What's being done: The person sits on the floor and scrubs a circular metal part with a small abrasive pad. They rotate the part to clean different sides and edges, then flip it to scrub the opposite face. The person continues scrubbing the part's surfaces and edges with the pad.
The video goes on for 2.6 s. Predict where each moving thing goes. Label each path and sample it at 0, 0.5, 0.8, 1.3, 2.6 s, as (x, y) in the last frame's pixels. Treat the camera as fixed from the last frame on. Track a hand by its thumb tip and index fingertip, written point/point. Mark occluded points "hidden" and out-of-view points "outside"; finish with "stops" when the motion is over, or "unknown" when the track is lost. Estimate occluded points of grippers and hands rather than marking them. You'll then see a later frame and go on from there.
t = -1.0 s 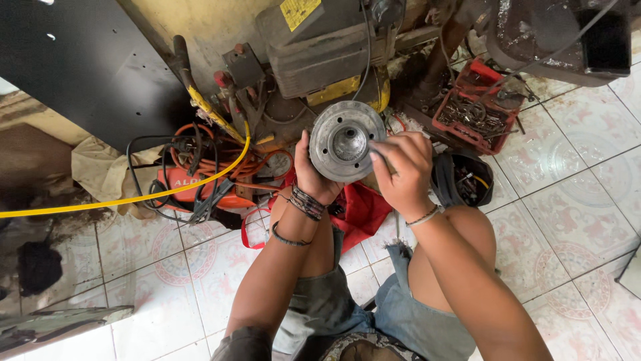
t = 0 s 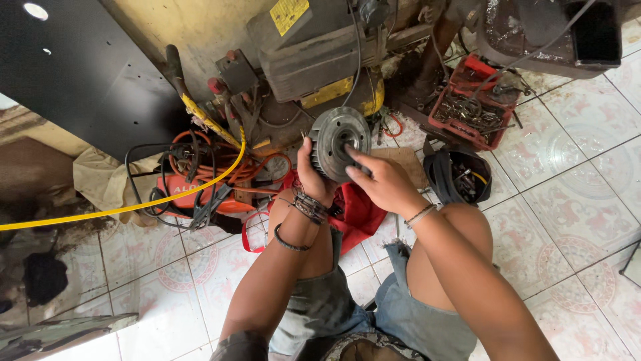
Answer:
round finned metal cylinder head: (340, 143) (347, 146) (353, 148) stops
small dark abrasive pad: (352, 148) (378, 142) (383, 139) (376, 150) (380, 142)
left hand: (305, 131)/(335, 134) (316, 132)/(337, 132) (336, 141)/(345, 132) (337, 150)/(342, 135) (336, 148)/(340, 136)
right hand: (350, 172)/(343, 155) (369, 147)/(377, 140) (370, 141)/(377, 140) (358, 155)/(364, 157) (367, 151)/(371, 141)

